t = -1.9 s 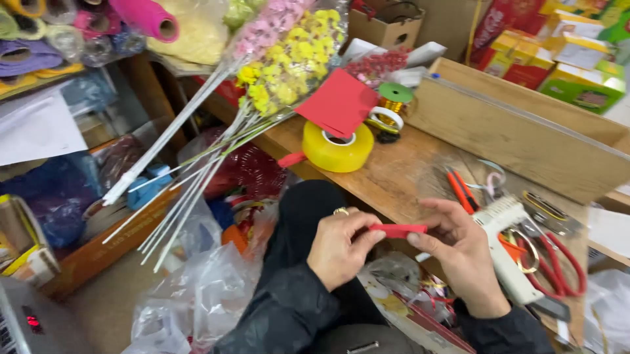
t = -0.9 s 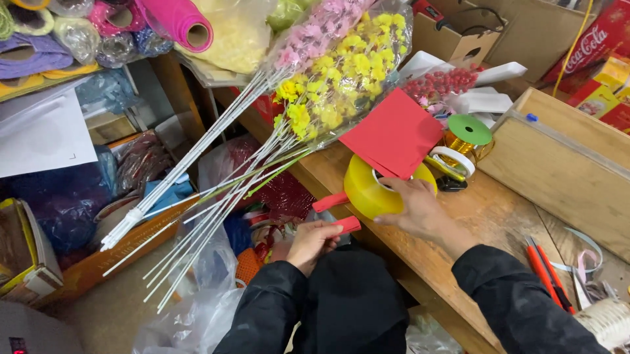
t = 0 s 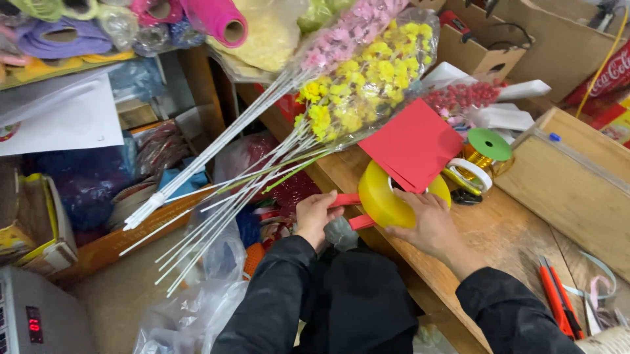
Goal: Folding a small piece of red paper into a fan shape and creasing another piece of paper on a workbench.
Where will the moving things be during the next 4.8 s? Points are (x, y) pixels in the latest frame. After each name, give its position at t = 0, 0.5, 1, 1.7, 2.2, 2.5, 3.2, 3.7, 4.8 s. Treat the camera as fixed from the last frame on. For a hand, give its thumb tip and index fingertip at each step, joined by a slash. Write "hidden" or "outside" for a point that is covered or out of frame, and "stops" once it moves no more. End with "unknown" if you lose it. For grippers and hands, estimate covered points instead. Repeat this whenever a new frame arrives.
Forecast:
pleated red paper fan: (345, 200) (283, 189) (361, 240) (354, 273) (344, 259) (355, 290) (346, 279) (343, 278) (358, 252)
left hand: (336, 190)/(333, 197) (260, 206)/(261, 203) (342, 284)/(344, 269) (357, 334)/(352, 317) (338, 306)/(331, 290) (368, 342)/(343, 308) (346, 327)/(326, 290) (342, 325)/(326, 300) (310, 302)/(328, 291)
right hand: (388, 230)/(397, 193) (388, 231)/(395, 193) (401, 276)/(390, 254) (411, 302)/(409, 254) (407, 298)/(402, 287) (414, 314)/(418, 304) (411, 322)/(408, 303) (419, 316)/(416, 309) (426, 315)/(423, 305)

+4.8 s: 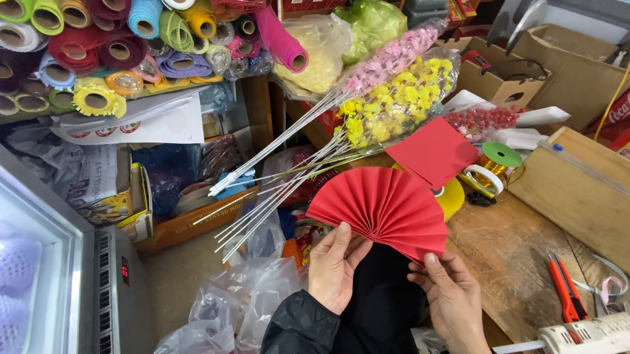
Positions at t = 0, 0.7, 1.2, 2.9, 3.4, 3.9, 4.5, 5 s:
pleated red paper fan: (379, 208) (265, 222) (252, 255) hidden hidden hidden hidden hidden
white hot glue gun: (589, 335) (589, 335) (589, 335) (589, 335) (589, 335) (589, 335) (589, 335) (598, 353)
left hand: (344, 227)/(356, 224) (239, 246)/(236, 238) (248, 287)/(253, 270) unknown
right hand: (430, 258)/(428, 253) (353, 277)/(356, 243) (275, 247)/(271, 215) (301, 251)/(297, 236) (313, 255)/(306, 243) (373, 213)/(371, 203) (447, 182)/(454, 171) outside

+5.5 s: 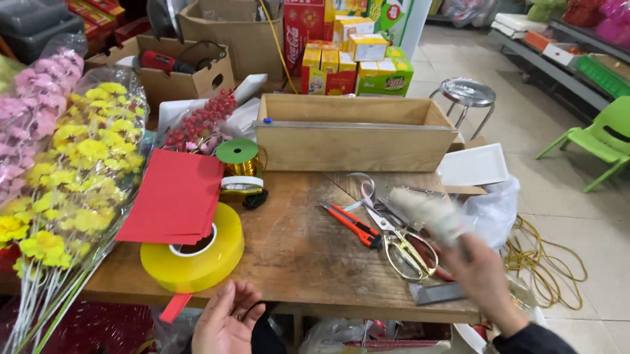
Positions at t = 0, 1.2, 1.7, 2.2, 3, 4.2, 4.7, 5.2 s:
white hot glue gun: (433, 216) (454, 191) (452, 209) stops
orange utility knife: (352, 225) (352, 225) (350, 219) (413, 215) (403, 218) stops
red paper sheet: (173, 196) (173, 196) (173, 196) (173, 196) (170, 197) (300, 250) (303, 235) (305, 233)
left hand: (229, 285)/(240, 283) (240, 278)/(252, 278) (234, 282)/(247, 281) (250, 277)/(254, 278) (223, 273)/(234, 278) (302, 301)/(287, 277) (314, 275)/(307, 279) (316, 271)/(310, 276)
right hand: (448, 245)/(452, 242) (448, 211)/(458, 215) (358, 237)/(366, 218) (410, 232)/(422, 207) (186, 230)/(191, 217) (346, 280)/(336, 269) (341, 267)/(335, 259) (334, 265)/(332, 262)

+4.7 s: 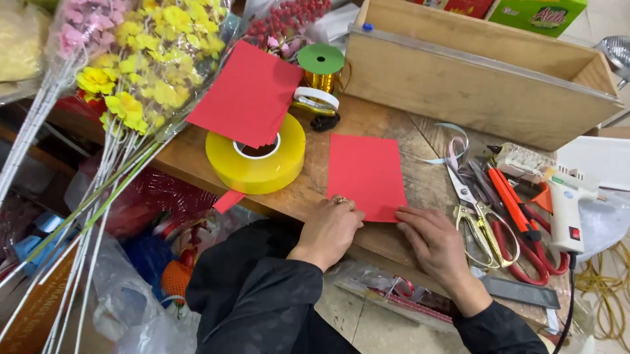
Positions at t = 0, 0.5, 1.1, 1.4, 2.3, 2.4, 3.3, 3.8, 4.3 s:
left hand: (364, 222)/(355, 223) (367, 218)/(359, 221) (386, 264)/(377, 217) (382, 265)/(375, 221) (379, 263)/(370, 217) (379, 265)/(370, 217) (376, 273)/(370, 218) (382, 272)/(368, 217) (359, 265)/(349, 213)
right hand: (399, 225)/(395, 215) (390, 220)/(389, 216) (392, 218)/(392, 211) (380, 249)/(383, 220) (377, 250)/(383, 218) (377, 250)/(382, 217) (376, 248)/(375, 219) (410, 246)/(410, 222) (410, 248)/(409, 223)

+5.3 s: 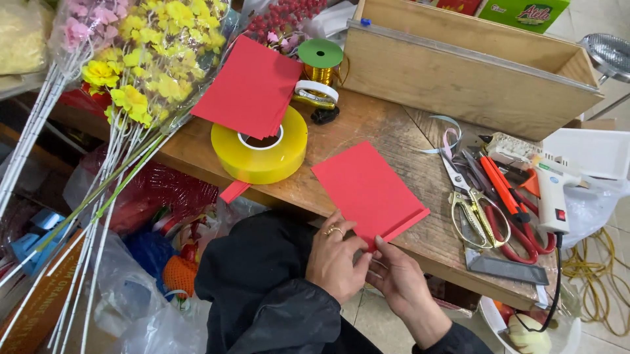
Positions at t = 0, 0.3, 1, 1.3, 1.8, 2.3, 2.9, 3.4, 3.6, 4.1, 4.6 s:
red paper sheet: (370, 193) (420, 131) (357, 175) stops
left hand: (368, 254)/(364, 250) (346, 225)/(340, 210) (361, 216)/(356, 219) (354, 206)/(356, 206) (353, 212)/(348, 218) (361, 247)/(359, 211) (362, 252)/(358, 212) (366, 256)/(363, 213) (364, 256)/(364, 214) (360, 255)/(363, 214) (352, 243)/(346, 210)
right hand: (379, 240)/(374, 247) (436, 201)/(439, 191) (385, 219)/(381, 212) (383, 208)/(382, 202) (382, 216)/(373, 210) (374, 230)/(368, 213) (373, 232)/(368, 214) (371, 230)/(368, 213) (372, 231)/(369, 213) (400, 234)/(397, 218) (398, 235)/(395, 217)

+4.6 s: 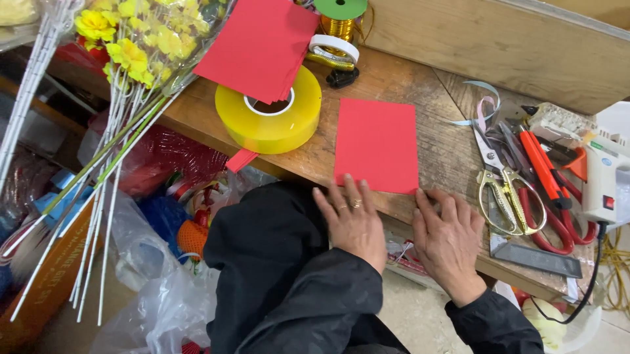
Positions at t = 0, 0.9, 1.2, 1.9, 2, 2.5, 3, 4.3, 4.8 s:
red paper sheet: (376, 146) (379, 168) (411, 149) (382, 153) (381, 152) (380, 153) (382, 154) (384, 155) (391, 152)
left hand: (366, 220)/(361, 184) (368, 230)/(372, 221) (368, 214)/(361, 189) (371, 195)/(375, 195) (370, 188)/(375, 189) (376, 192)/(370, 194) (374, 197)/(369, 197) (370, 240)/(383, 193) (365, 239)/(387, 185)
right hand: (418, 214)/(416, 194) (397, 225)/(386, 232) (438, 198)/(437, 188) (402, 199)/(397, 191) (403, 192)/(400, 185) (401, 191)/(400, 183) (401, 199)/(399, 192) (392, 233)/(399, 195) (389, 233)/(403, 192)

